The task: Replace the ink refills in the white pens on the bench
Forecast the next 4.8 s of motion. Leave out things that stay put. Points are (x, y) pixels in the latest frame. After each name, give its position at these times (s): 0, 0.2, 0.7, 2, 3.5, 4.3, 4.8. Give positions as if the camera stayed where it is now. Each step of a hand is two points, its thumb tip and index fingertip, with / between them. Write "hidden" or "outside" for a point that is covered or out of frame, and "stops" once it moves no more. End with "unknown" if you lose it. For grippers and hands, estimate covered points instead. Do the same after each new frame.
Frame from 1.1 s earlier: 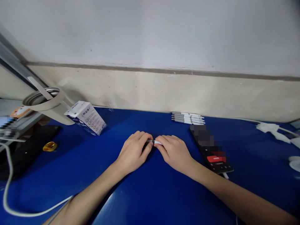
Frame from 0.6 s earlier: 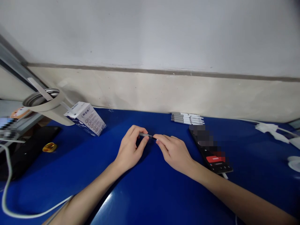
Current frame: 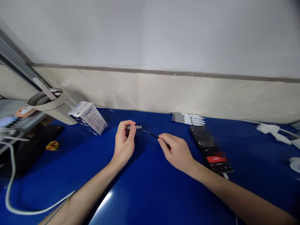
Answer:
white pen: (161, 139) (161, 138) (165, 136) (161, 143) (172, 137) (169, 129) (168, 152)
grey pen grip section: (135, 128) (135, 127) (144, 134) (146, 161) hidden hidden hidden
small metal spring: (146, 131) (146, 130) (150, 126) (179, 127) (179, 127) (179, 127) hidden
left hand: (134, 126)/(135, 124) (135, 126)/(135, 124) (143, 134)/(147, 134) (149, 137)/(150, 138) (163, 181)/(156, 173) (149, 141)/(153, 141) (153, 145)/(152, 143)
right hand: (161, 140)/(159, 143) (162, 139)/(160, 143) (164, 136)/(162, 140) (159, 143)/(154, 141) (167, 134)/(165, 137) (168, 129)/(166, 134) (161, 135)/(161, 143)

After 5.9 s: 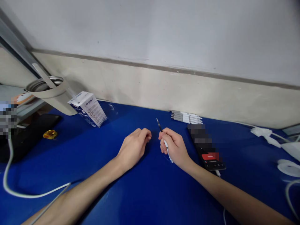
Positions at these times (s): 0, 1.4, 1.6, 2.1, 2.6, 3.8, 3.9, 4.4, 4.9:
white pen: (166, 144) (157, 134) (156, 135) (156, 136) (156, 135) (161, 138) (161, 138) (166, 136) (165, 136)
grey pen grip section: hidden hidden hidden hidden hidden hidden hidden (139, 132) (141, 124)
small metal spring: hidden (146, 129) (146, 129) hidden hidden hidden hidden (151, 126) (149, 127)
left hand: (147, 137)/(150, 139) (142, 128)/(145, 127) (143, 128)/(146, 128) (148, 132)/(148, 130) (149, 132)/(149, 131) (149, 132)/(149, 132) (150, 133)/(150, 132) (142, 135)/(140, 130) (138, 125)/(142, 124)
right hand: (161, 132)/(161, 141) (159, 136)/(157, 140) (159, 137)/(157, 140) (157, 138)/(156, 139) (157, 138)/(153, 134) (158, 138)/(154, 136) (158, 137)/(154, 136) (161, 133)/(158, 135) (159, 134)/(157, 137)

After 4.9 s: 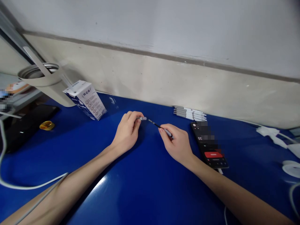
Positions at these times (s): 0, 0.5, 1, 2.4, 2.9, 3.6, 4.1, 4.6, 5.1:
white pen: (167, 132) (166, 132) (166, 132) (162, 131) stops
grey pen grip section: (142, 118) (143, 120) (143, 119) (151, 126) (152, 130) (152, 131) (151, 129) stops
left hand: (139, 119)/(144, 118) (139, 119)/(146, 118) (140, 120)/(147, 117) (147, 126)/(154, 124) (151, 130)/(154, 129) (151, 131)/(153, 131) (151, 129)/(151, 129) (150, 128)/(150, 128) (149, 128)/(150, 127)
right hand: (161, 130)/(159, 132) (161, 130)/(158, 132) (161, 130)/(158, 132) (159, 133)/(155, 128) (159, 133)/(153, 129) (157, 134)/(154, 134) stops

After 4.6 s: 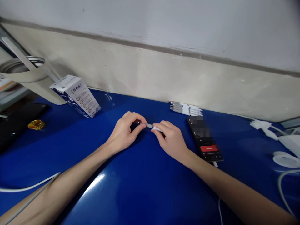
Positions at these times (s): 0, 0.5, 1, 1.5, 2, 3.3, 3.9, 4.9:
white pen: (156, 128) (156, 128) (162, 122) (160, 123) (156, 128) (156, 130) (166, 127) (168, 130)
grey pen grip section: (148, 125) (149, 125) (158, 117) (153, 118) (149, 124) (149, 128) (163, 123) (169, 113)
left hand: (146, 124)/(146, 124) (145, 125)/(146, 123) (141, 127)/(144, 116) (147, 126)/(145, 121) (145, 122)/(145, 123) (147, 125)/(143, 131) (151, 129)/(145, 131) (169, 159)/(158, 147)
right hand: (154, 129)/(151, 129) (155, 129)/(152, 130) (160, 123)/(159, 130) (158, 125)/(156, 127) (154, 128)/(152, 129) (153, 131)/(154, 135) (157, 126)/(170, 137) (160, 120)/(167, 136)

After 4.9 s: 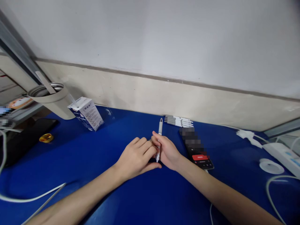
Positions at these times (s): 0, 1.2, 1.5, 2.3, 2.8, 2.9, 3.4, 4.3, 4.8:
white pen: (159, 140) (169, 118) (176, 119) stops
grey pen grip section: (161, 126) (163, 115) (169, 117) stops
white pen: (179, 125) (179, 125) (179, 125) (168, 123) (150, 139) stops
grey pen grip section: (170, 122) (170, 122) (170, 122) (162, 122) (141, 137) stops
left hand: (162, 166)/(153, 156) (156, 154)/(151, 153) (156, 153)/(151, 153) (155, 153)/(151, 152) (143, 136)/(141, 137) (142, 134)/(141, 135) (144, 138)/(140, 144) (144, 139)/(144, 138) (145, 141)/(146, 138)
right hand: (153, 131)/(160, 146) (170, 120)/(169, 124) (180, 119)/(177, 119) (170, 123)/(167, 123) (147, 140)/(144, 139) (148, 139)/(147, 140) (148, 141)/(149, 144) stops

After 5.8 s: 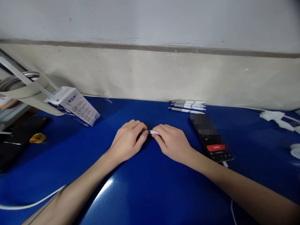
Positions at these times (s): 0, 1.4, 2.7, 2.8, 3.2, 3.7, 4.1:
white pen: (154, 132) (165, 130) (167, 129) (167, 129) (165, 131) (163, 133) (161, 133)
grey pen grip section: (147, 132) (140, 123) hidden hidden (139, 130) (139, 130) hidden
left hand: (147, 132)/(146, 134) (137, 123)/(142, 122) (146, 130)/(145, 131) (145, 129)/(145, 131) (138, 123)/(140, 125) (139, 124)/(142, 126) (144, 128)/(146, 126)
right hand: (155, 134)/(154, 136) (160, 128)/(159, 131) (161, 126)/(156, 126) (160, 127)/(156, 127) (160, 129)/(156, 130) (159, 131)/(155, 132) (158, 132)/(155, 133)

